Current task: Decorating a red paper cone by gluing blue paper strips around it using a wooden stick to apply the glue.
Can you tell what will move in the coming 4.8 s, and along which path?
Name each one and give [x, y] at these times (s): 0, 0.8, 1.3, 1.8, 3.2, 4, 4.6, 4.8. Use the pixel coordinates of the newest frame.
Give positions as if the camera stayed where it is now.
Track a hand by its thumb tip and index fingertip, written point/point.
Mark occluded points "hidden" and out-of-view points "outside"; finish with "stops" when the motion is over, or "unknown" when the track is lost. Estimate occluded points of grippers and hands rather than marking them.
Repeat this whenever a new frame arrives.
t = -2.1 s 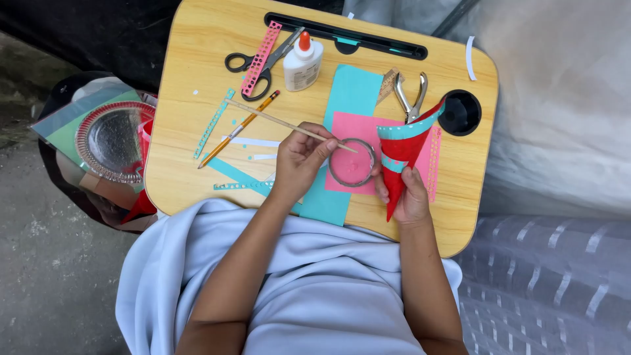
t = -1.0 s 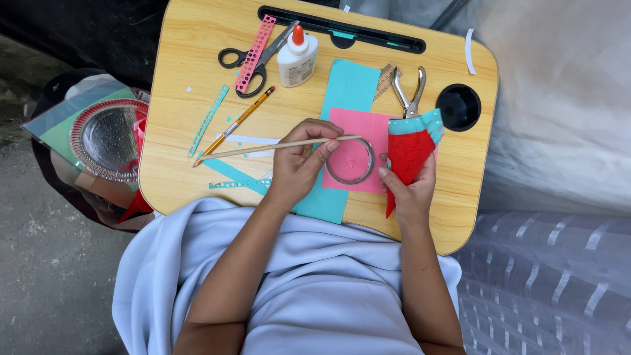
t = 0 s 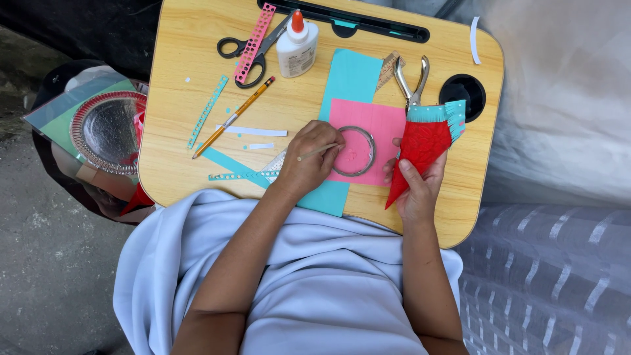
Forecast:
red paper cone with blue trim: [423, 141] [402, 144] [387, 154] [380, 156] [377, 153] [355, 169] stops
wooden stick: [318, 151] [283, 119] [287, 169] [296, 171] [267, 184] [291, 189] [307, 195] [309, 196]
left hand: [342, 143]/[342, 143] [318, 124]/[314, 122] [354, 136]/[347, 133] [353, 133]/[349, 129] [313, 131]/[325, 125] [344, 160]/[328, 141] [346, 163]/[335, 147] [348, 164]/[338, 147]
right hand: [403, 161]/[426, 138] [382, 166]/[402, 145] [366, 175]/[389, 148] [361, 177]/[384, 149] [364, 181]/[373, 155] [389, 191]/[381, 138] [362, 158]/[361, 152] [362, 157]/[361, 153]

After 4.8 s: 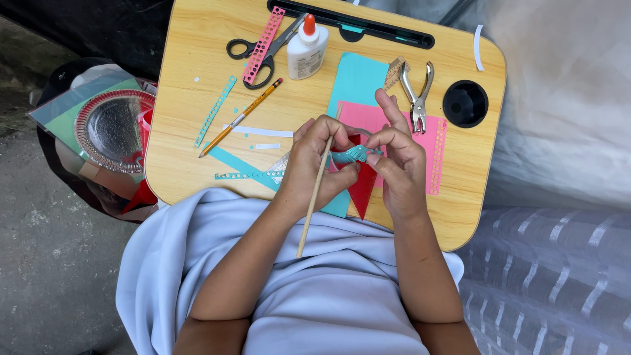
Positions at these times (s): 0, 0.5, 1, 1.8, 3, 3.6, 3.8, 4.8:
red paper cone with blue trim: [360, 170] [360, 169] [361, 169] [362, 171] [425, 145] [418, 143] [417, 143] [407, 144]
wooden stick: [314, 196] [318, 197] [321, 199] [321, 198] [300, 127] [331, 127] [334, 129] [324, 136]
left hand: [353, 166]/[344, 149] [354, 164]/[345, 149] [356, 164]/[350, 150] [357, 163]/[350, 148] [335, 128]/[350, 133] [356, 143]/[348, 147] [355, 145]/[347, 147] [344, 144]/[342, 144]
right hand: [367, 159]/[367, 155] [369, 156]/[368, 156] [370, 155]/[371, 156] [369, 153]/[370, 154] [404, 168]/[412, 154] [400, 166]/[406, 156] [398, 167]/[406, 156] [388, 169]/[397, 158]

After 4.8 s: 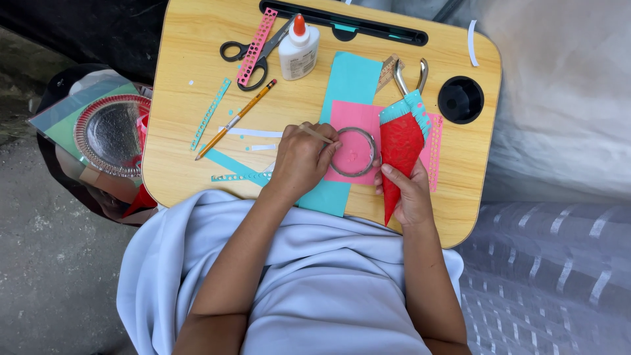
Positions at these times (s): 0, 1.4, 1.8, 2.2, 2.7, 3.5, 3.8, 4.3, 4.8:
red paper cone with blue trim: [401, 141] [395, 142] [395, 142] [396, 142] [375, 154] [380, 152] [377, 153] [376, 153] [386, 150]
wooden stick: [317, 135] [287, 112] [331, 134] [329, 131] [274, 149] [290, 156] [292, 154] [292, 152] [275, 116]
left hand: [338, 143]/[336, 143] [328, 132]/[323, 132] [345, 150]/[340, 147] [345, 150]/[343, 148] [342, 129]/[341, 130] [347, 130]/[346, 124] [346, 128]/[344, 125] [343, 127]/[342, 124] [323, 121]/[324, 120]
right hand: [383, 166]/[392, 155] [378, 166]/[384, 154] [378, 166]/[384, 155] [379, 165]/[385, 155] [360, 181]/[366, 165] [363, 174]/[375, 158] [360, 178]/[372, 160] [358, 178]/[369, 160] [367, 173]/[378, 158]

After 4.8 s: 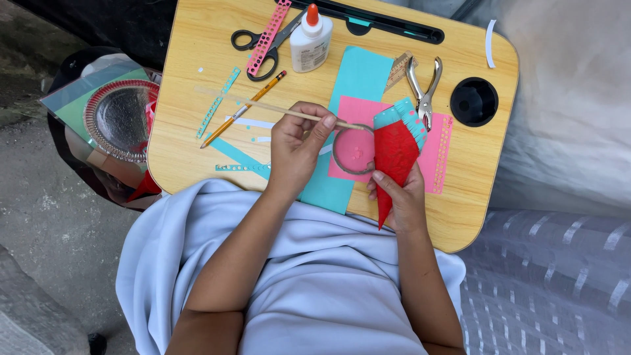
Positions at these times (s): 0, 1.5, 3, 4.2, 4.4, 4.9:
red paper cone with blue trim: [395, 150] [404, 143] [375, 161] [376, 161] [377, 161] [383, 163]
wooden stick: [284, 110] [344, 136] [291, 159] [307, 177] [304, 176] [301, 173]
left hand: [332, 117]/[333, 117] [355, 148]/[350, 147] [355, 130]/[348, 124] [359, 135]/[353, 130] [357, 135]/[351, 132] [362, 137]/[356, 133]
right hand: [374, 173]/[387, 158] [382, 166]/[395, 155] [355, 181]/[371, 165] [355, 181]/[371, 164] [356, 179]/[373, 161] [360, 184]/[385, 156]

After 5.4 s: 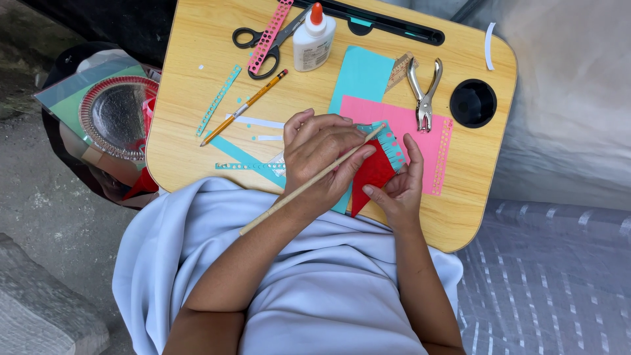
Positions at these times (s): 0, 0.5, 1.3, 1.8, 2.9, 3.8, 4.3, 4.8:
red paper cone with blue trim: [377, 165] [378, 165] [366, 177] stops
wooden stick: [313, 179] [296, 180] [317, 179] [321, 183] [332, 188] [334, 190] [325, 188] [334, 191]
left hand: [374, 145]/[368, 140] [371, 151]/[361, 148] [356, 155]/[357, 140] [361, 154]/[357, 143] [368, 152]/[363, 141] [367, 153]/[365, 145] [362, 156]/[357, 145] [368, 155]/[364, 146]
right hand: [361, 185]/[407, 135] [366, 184]/[413, 135] [359, 193]/[393, 141] [386, 174]/[379, 151] [377, 157]/[380, 158] [374, 161]/[380, 163] [388, 158]/[380, 153] [381, 159]/[384, 158]

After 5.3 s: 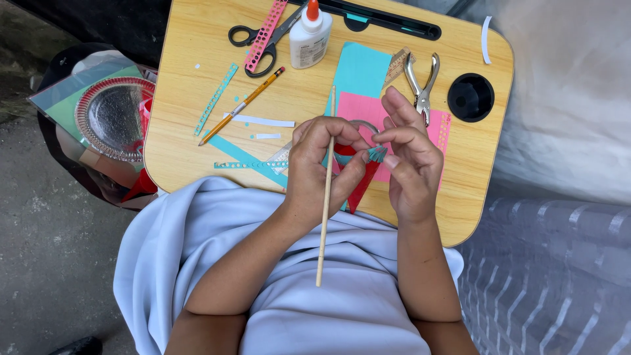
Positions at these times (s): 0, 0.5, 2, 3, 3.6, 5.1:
red paper cone with blue trim: [365, 171] [366, 165] [417, 138] [412, 137] [410, 135] [395, 141]
wooden stick: [326, 186] [313, 182] [337, 101] [323, 106] [354, 127] [311, 149]
left hand: [362, 150]/[357, 141] [357, 145]/[348, 132] [356, 133]/[354, 128] [354, 134]/[354, 134] [360, 143]/[358, 141] [364, 123]/[366, 119]
right hand: [383, 156]/[377, 147] [334, 198]/[371, 146] [400, 162]/[408, 144] [394, 164]/[403, 143] [392, 161]/[402, 143] [379, 170]/[390, 144]

